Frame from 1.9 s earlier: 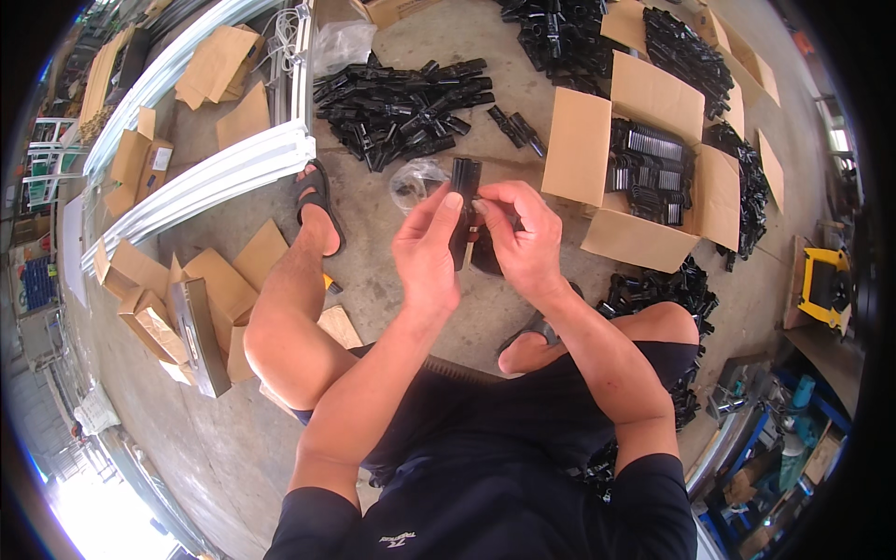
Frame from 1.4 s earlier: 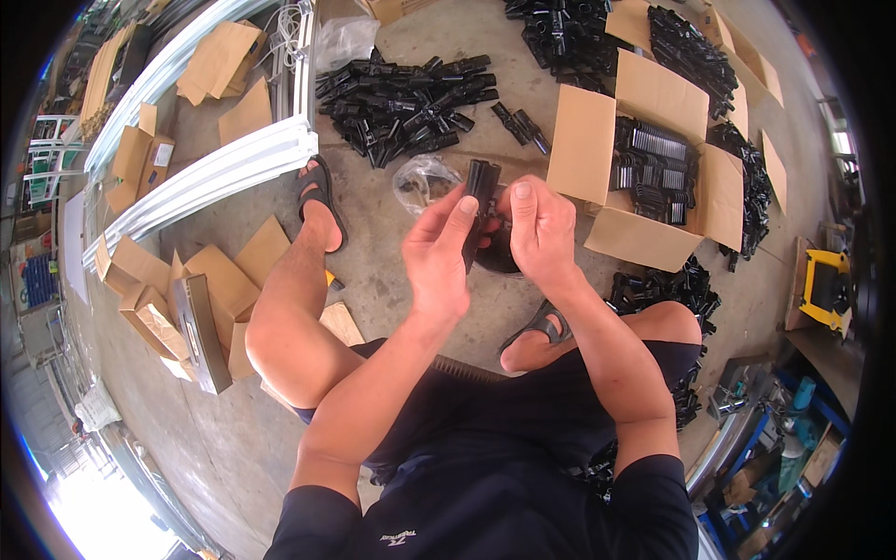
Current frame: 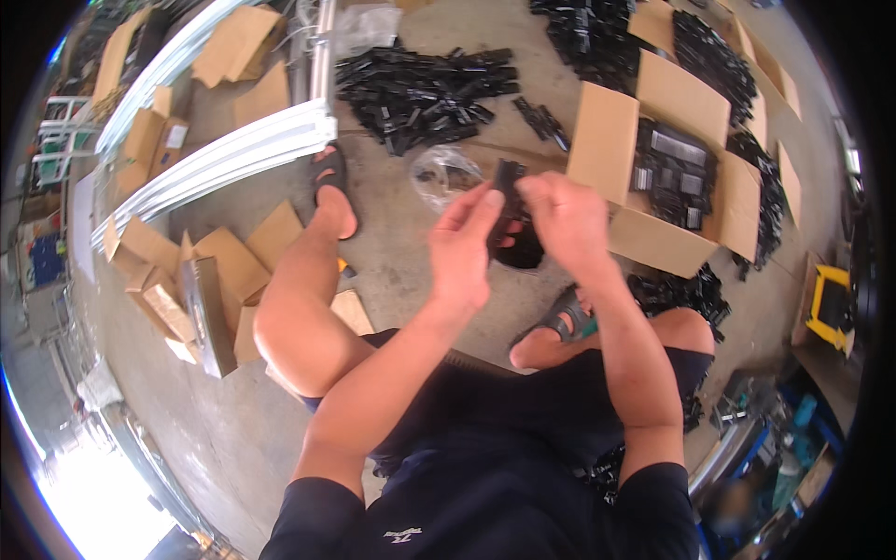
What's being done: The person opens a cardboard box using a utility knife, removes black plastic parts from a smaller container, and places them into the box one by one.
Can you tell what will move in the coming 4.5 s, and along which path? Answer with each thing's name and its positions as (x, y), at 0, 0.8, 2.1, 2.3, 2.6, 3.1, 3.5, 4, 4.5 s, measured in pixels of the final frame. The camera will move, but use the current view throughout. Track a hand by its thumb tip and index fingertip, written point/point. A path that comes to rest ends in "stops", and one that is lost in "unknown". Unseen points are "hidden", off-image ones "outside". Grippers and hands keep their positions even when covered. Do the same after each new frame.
black metal pipe joint clamp: (503, 204) (535, 162) (507, 181) (507, 185) (511, 191) (536, 232) (532, 216) (493, 204) (488, 205)
left hand: (493, 195)/(496, 186) (503, 185)/(521, 167) (509, 193)/(513, 172) (508, 195)/(512, 174) (518, 203)/(521, 177) (541, 247)/(543, 224) (538, 224)/(540, 203) (497, 197)/(498, 191) (493, 219)/(479, 199)
right hand: (527, 182)/(533, 188) (604, 157)/(576, 143) (521, 215)/(523, 182) (521, 220)/(522, 186) (520, 229)/(523, 194) (551, 221)/(548, 199) (551, 197)/(545, 178) (523, 191)/(527, 194) (509, 216)/(510, 210)

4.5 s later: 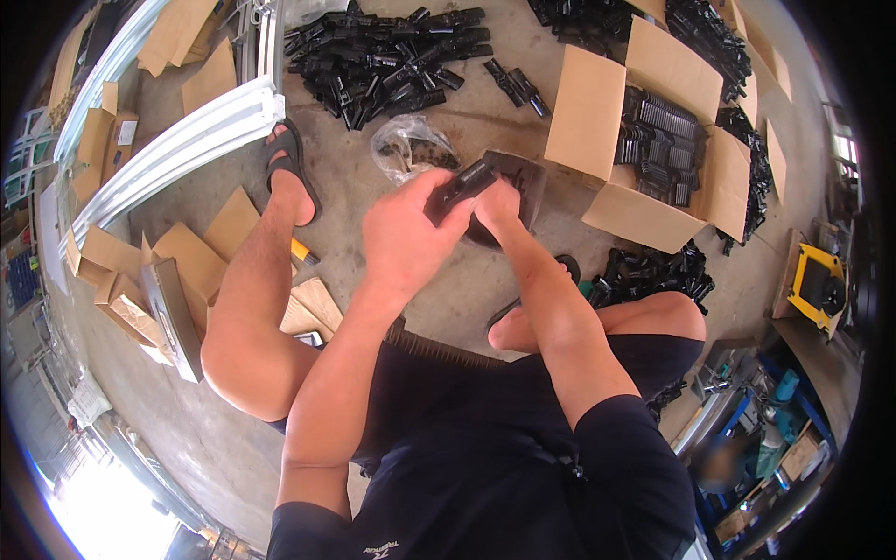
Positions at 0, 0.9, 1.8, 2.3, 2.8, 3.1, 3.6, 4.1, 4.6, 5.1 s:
black metal pipe joint clamp: (461, 189) (495, 198) (493, 194) (491, 198) (496, 193) (486, 194) (488, 189) (321, 172) (350, 191) (370, 168)
left hand: (467, 206)/(450, 182) (484, 216)/(481, 187) (483, 215)/(482, 186) (483, 211)/(482, 183) (486, 210)/(477, 183) (496, 211)/(480, 180) (497, 205)/(485, 184) (299, 166)/(300, 157) (334, 190)/(331, 181) (353, 159)/(349, 154)
right hand: (481, 188)/(482, 181) (526, 202)/(524, 189) (509, 212)/(503, 191) (503, 209)/(500, 192) (507, 202)/(505, 163) (519, 199)/(504, 156) (508, 185)/(498, 159) (437, 111)/(441, 117) (417, 167)/(415, 159) (420, 133)/(422, 130)

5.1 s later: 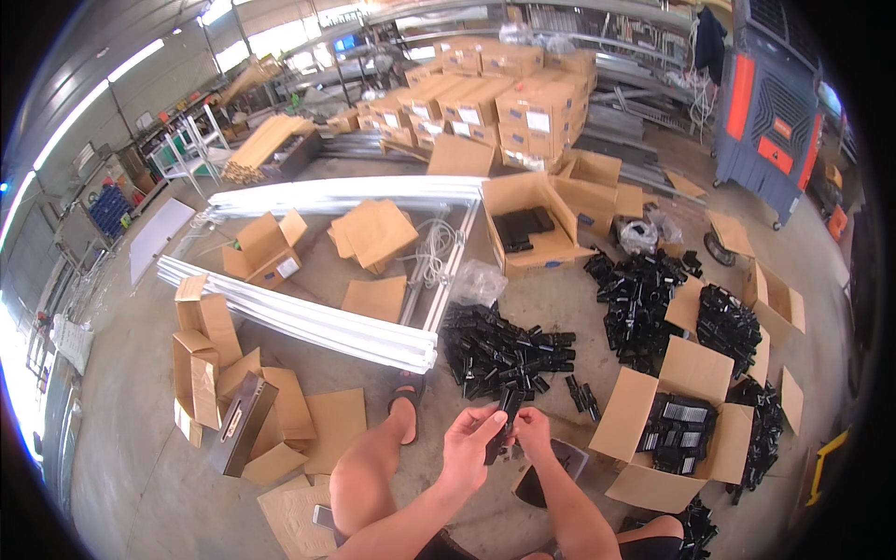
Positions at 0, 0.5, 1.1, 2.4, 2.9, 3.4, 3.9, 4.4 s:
black metal pipe joint clamp: (501, 424) (500, 453) (519, 448) (534, 440) stops
left hand: (496, 417)/(493, 414) (499, 439)/(494, 439) (517, 437)/(515, 438) (530, 439)/(529, 434) (520, 433)/(522, 432) (522, 437)/(524, 435) (523, 438)/(524, 435) (526, 443)/(525, 440)
right hand: (512, 418)/(513, 416) (567, 436)/(568, 436) (557, 452)/(559, 448) (544, 444)/(543, 444) (546, 442)/(547, 434) (547, 446)/(548, 437) (547, 445)/(550, 438) (546, 443)/(552, 449)

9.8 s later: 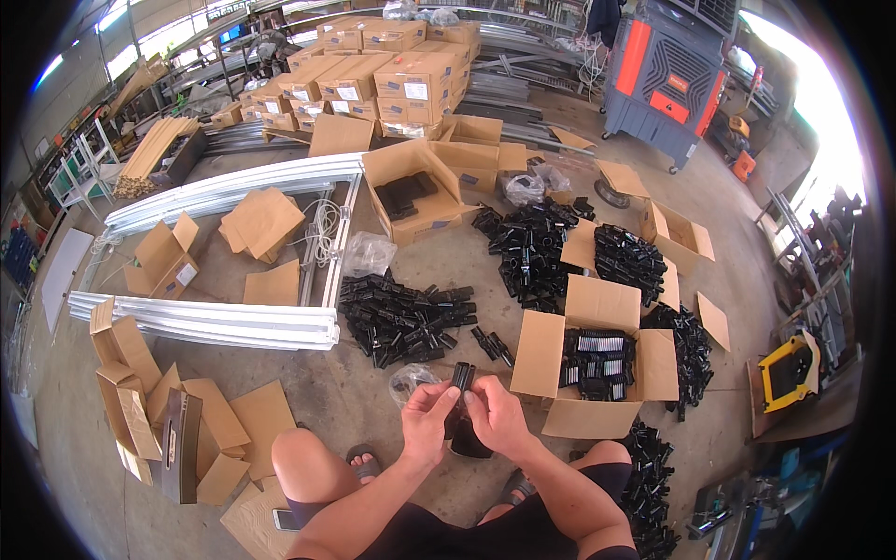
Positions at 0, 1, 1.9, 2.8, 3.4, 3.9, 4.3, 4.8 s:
black metal pipe joint clamp: (459, 393) (457, 393) (457, 394) (456, 393) (461, 394) (420, 392) hidden hidden
left hand: (452, 391)/(451, 387) (451, 390)/(449, 386) (450, 390)/(450, 386) (450, 389)/(449, 387) (454, 389)/(451, 385) (420, 379)/(420, 376) (482, 398)/(489, 398) (505, 499)/(495, 499)
right hand: (468, 396)/(477, 393) (467, 397)/(475, 394) (467, 397)/(476, 395) (465, 396)/(474, 395) (475, 387)/(482, 389) (470, 402)/(478, 397) (447, 494)/(455, 468) (510, 407)/(514, 402)

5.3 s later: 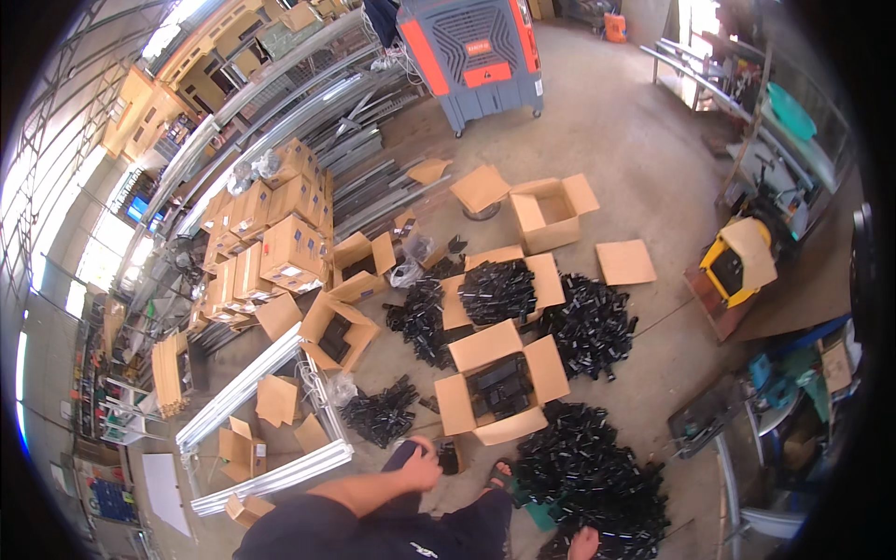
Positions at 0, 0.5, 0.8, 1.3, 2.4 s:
left hand: (432, 486)/(431, 477) (608, 428)/(603, 423) (591, 386)/(579, 394) (657, 293)/(648, 305) (584, 139)/(587, 147)
right hand: (577, 523)/(577, 523) (659, 477)/(664, 477) (712, 388)/(714, 390) (720, 281)/(722, 284) (666, 149)/(669, 155)

